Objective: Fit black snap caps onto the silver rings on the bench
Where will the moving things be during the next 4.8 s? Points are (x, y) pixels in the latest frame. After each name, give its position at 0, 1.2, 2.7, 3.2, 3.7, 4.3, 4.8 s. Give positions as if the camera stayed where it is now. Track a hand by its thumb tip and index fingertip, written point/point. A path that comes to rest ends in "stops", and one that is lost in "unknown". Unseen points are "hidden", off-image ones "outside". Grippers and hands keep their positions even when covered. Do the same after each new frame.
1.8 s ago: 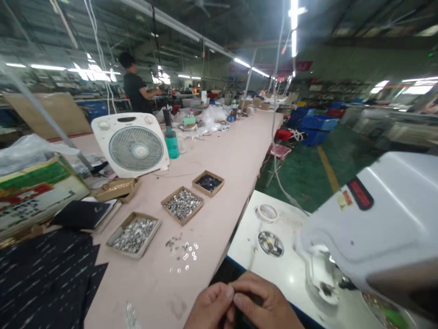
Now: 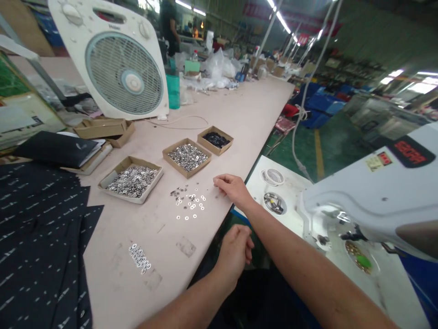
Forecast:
small silver snap piece: (215, 186) (213, 196) hidden hidden hidden hidden hidden
left hand: (248, 229)/(251, 238) outside/(276, 315) outside unknown
right hand: (215, 180)/(214, 182) (216, 198)/(213, 198) (186, 198)/(186, 201) (184, 209)/(182, 210) (188, 212)/(188, 214) (191, 202)/(191, 206) (196, 199)/(194, 200)

